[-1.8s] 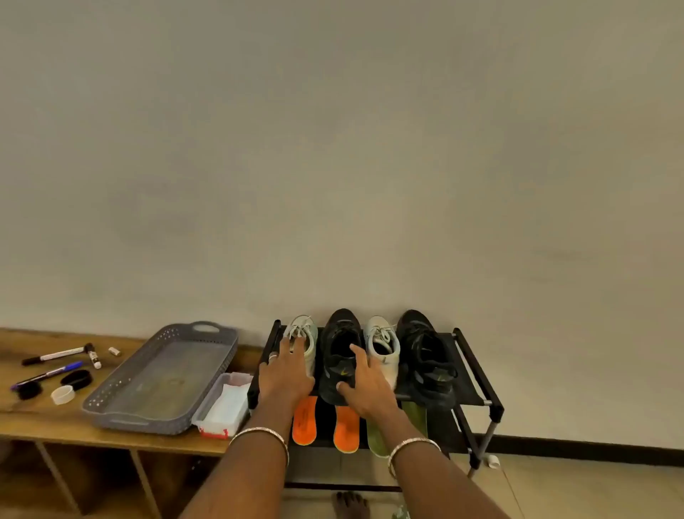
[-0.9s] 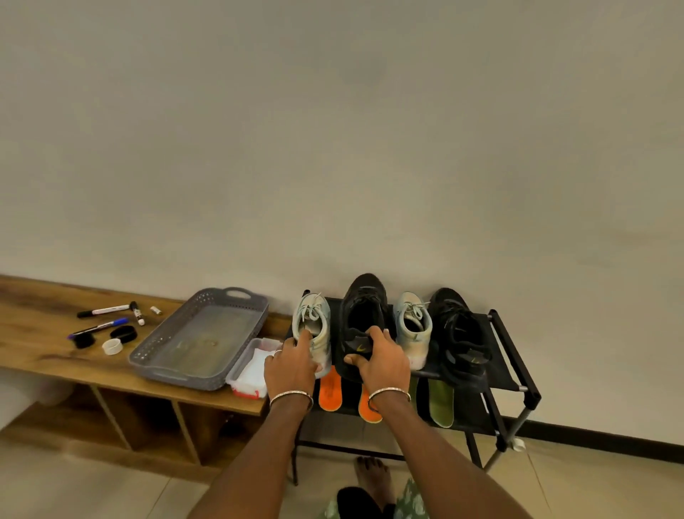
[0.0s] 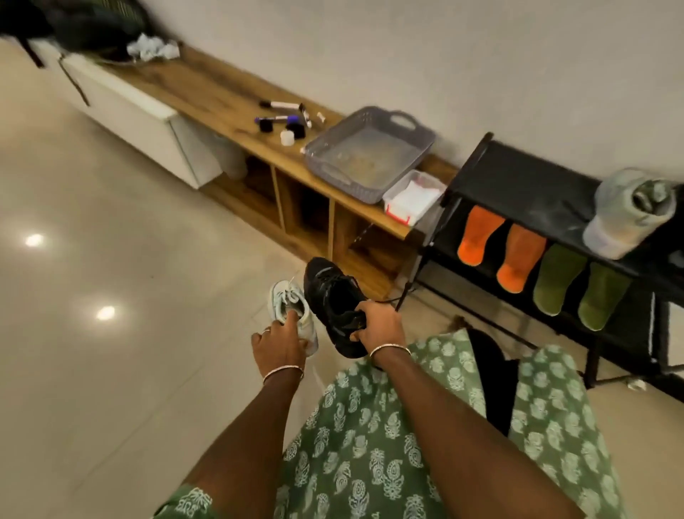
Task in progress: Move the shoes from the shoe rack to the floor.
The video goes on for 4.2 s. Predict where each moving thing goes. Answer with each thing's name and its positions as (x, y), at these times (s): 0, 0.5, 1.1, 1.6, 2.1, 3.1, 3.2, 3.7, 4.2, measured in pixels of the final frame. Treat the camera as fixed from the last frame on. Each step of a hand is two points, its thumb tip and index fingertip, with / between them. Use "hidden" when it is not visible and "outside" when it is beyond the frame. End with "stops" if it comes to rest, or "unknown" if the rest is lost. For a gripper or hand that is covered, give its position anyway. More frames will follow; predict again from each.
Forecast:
white sneaker: (292, 312) (269, 356) (260, 377) stops
black sneaker: (336, 304) (309, 330) (282, 339) stops
white sneaker: (628, 212) (628, 212) (628, 212) (628, 212) (628, 212) (628, 212) (628, 212) (633, 211) (576, 188)
black sneaker: (671, 241) (671, 241) (671, 241) (671, 241) (671, 241) (671, 241) (671, 241) outside (636, 200)
left hand: (304, 341)/(293, 318) (280, 382)/(275, 373) (275, 409)/(275, 408) (288, 410)/(273, 405) (299, 345)/(287, 338) (624, 264)/(628, 225) (638, 260)/(645, 215) (621, 219)/(630, 203) (551, 215)/(564, 186)
right hand: (355, 335)/(356, 313) (325, 354)/(324, 339) (309, 365)/(305, 361) (312, 365)/(311, 367) (337, 319)/(334, 323) outside outside outside (640, 266)/(678, 251)

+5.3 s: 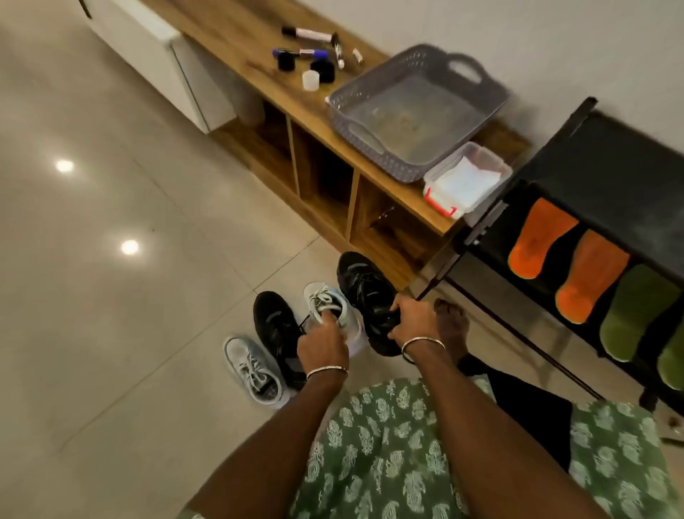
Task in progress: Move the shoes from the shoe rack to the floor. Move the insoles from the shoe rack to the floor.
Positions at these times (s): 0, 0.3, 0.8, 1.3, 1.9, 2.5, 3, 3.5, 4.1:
white sneaker: (332, 312) (324, 305) (315, 311) (314, 311) (324, 318) stops
black sneaker: (370, 300) (362, 301) (346, 296) stops
orange insole: (540, 238) (540, 238) (540, 238) (540, 238) (540, 238) (540, 238) (529, 255) (526, 267) outside
orange insole: (590, 276) (590, 276) (590, 276) (590, 276) (590, 276) (590, 276) (575, 291) (599, 308) outside
left hand: (332, 332)/(328, 315) (333, 326)/(327, 314) (325, 334)/(323, 328) (326, 342)/(321, 332) (416, 289)/(411, 291) (528, 281)/(520, 285) (520, 263)/(516, 275) (525, 290)/(511, 288) outside
right hand: (395, 329)/(394, 314) (383, 316)/(380, 306) (372, 321)/(368, 312) (369, 322)/(367, 314) (426, 287)/(418, 288) (576, 330)/(570, 330) (570, 304)/(563, 312) (603, 328)/(606, 331) outside

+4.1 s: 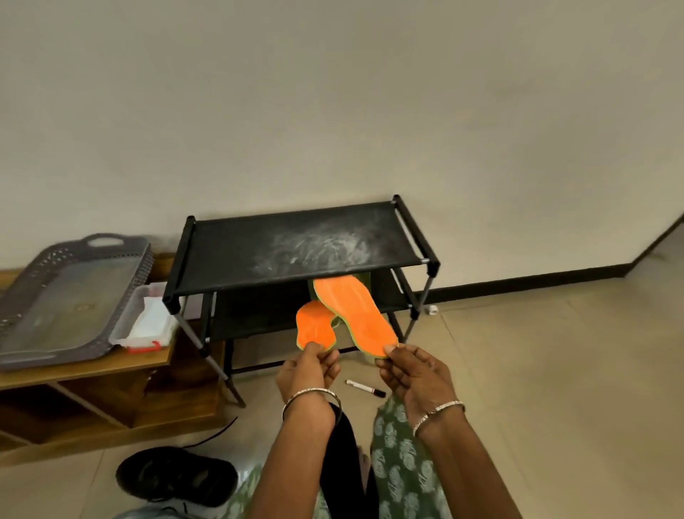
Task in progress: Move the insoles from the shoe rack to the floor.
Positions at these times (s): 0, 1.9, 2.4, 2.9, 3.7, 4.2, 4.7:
orange insole: (315, 325) hidden (447, 384) stops
orange insole: (356, 314) hidden (474, 401) stops
green insole: (314, 291) (314, 291) (314, 291) (314, 291) (328, 297) (328, 298) (392, 338)
green insole: (363, 280) (363, 280) (363, 280) (363, 280) (361, 299) (363, 300) (435, 348)

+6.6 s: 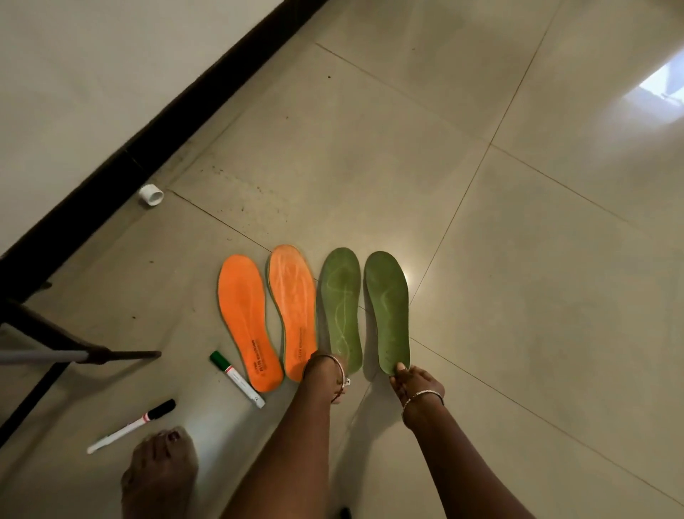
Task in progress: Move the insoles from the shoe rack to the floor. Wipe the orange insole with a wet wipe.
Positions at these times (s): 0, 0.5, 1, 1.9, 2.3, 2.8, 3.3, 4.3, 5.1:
green insole: (388, 311) (376, 364) stops
right hand: (394, 371)/(405, 370) (387, 384)/(390, 379) (330, 363)/(328, 360) unknown

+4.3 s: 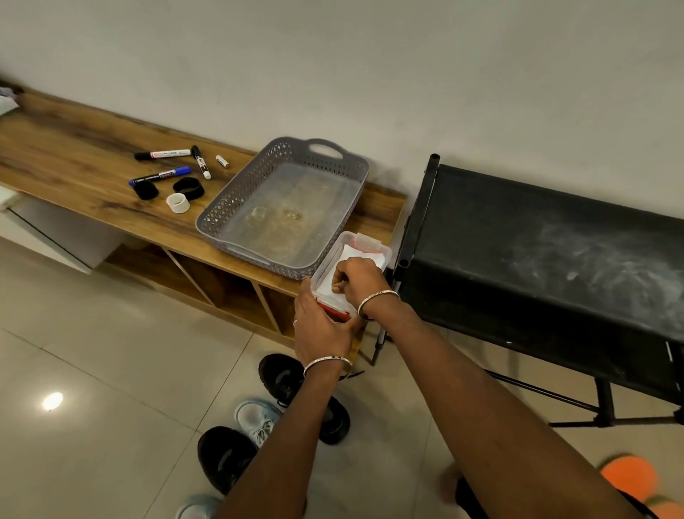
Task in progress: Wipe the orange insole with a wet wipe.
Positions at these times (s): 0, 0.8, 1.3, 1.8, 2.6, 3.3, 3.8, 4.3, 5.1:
orange insole: (629, 477) (629, 477) (629, 477) (629, 477) (629, 477) (629, 477) (629, 477) (640, 498) outside
white wet wipe: (348, 266) (341, 255) (454, 265) outside outside outside outside outside outside
left hand: (364, 307)/(307, 276) (367, 306)/(311, 276) (381, 314)/(309, 287) (628, 405)/(624, 374) outside (623, 500)/(599, 490) (614, 501)/(590, 484) (647, 501)/(638, 502) outside
right hand: (342, 287)/(336, 284) (349, 254)/(350, 243) (488, 256)/(477, 242) outside outside outside outside outside outside

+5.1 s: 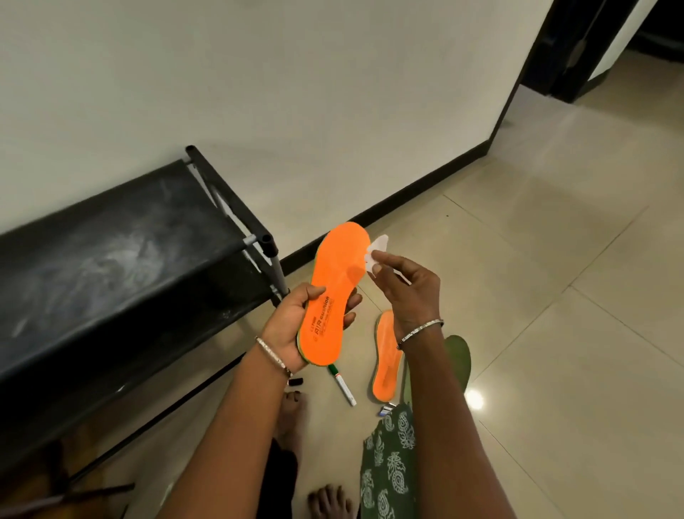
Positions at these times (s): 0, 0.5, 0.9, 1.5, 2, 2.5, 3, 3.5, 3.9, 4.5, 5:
orange insole: (333, 292) (336, 244) (337, 231) (325, 232) (324, 228) (325, 228) (329, 230) (327, 229) (329, 231) (330, 230) (335, 231)
white wet wipe: (375, 253) (358, 252) (340, 259) (340, 283) (345, 277) (350, 263) (349, 259) (341, 264) (333, 264) (332, 265) (338, 262)
left hand: (326, 289)/(347, 287) (330, 259)/(339, 242) (323, 236)/(344, 237) (310, 233)/(346, 233) (309, 230)/(345, 230) (309, 232)/(348, 229) (311, 232)/(348, 235) (310, 232)/(348, 235) (310, 233)/(348, 238) stops
right hand: (376, 270)/(377, 256) (356, 265)/(360, 248) (337, 269)/(338, 256) (337, 290)/(334, 279) (343, 283)/(343, 274) (344, 270)/(351, 261) (343, 267)/(346, 256) (334, 270)/(338, 258) (327, 272)/(328, 261) (325, 272)/(330, 255) (333, 269)/(335, 258)

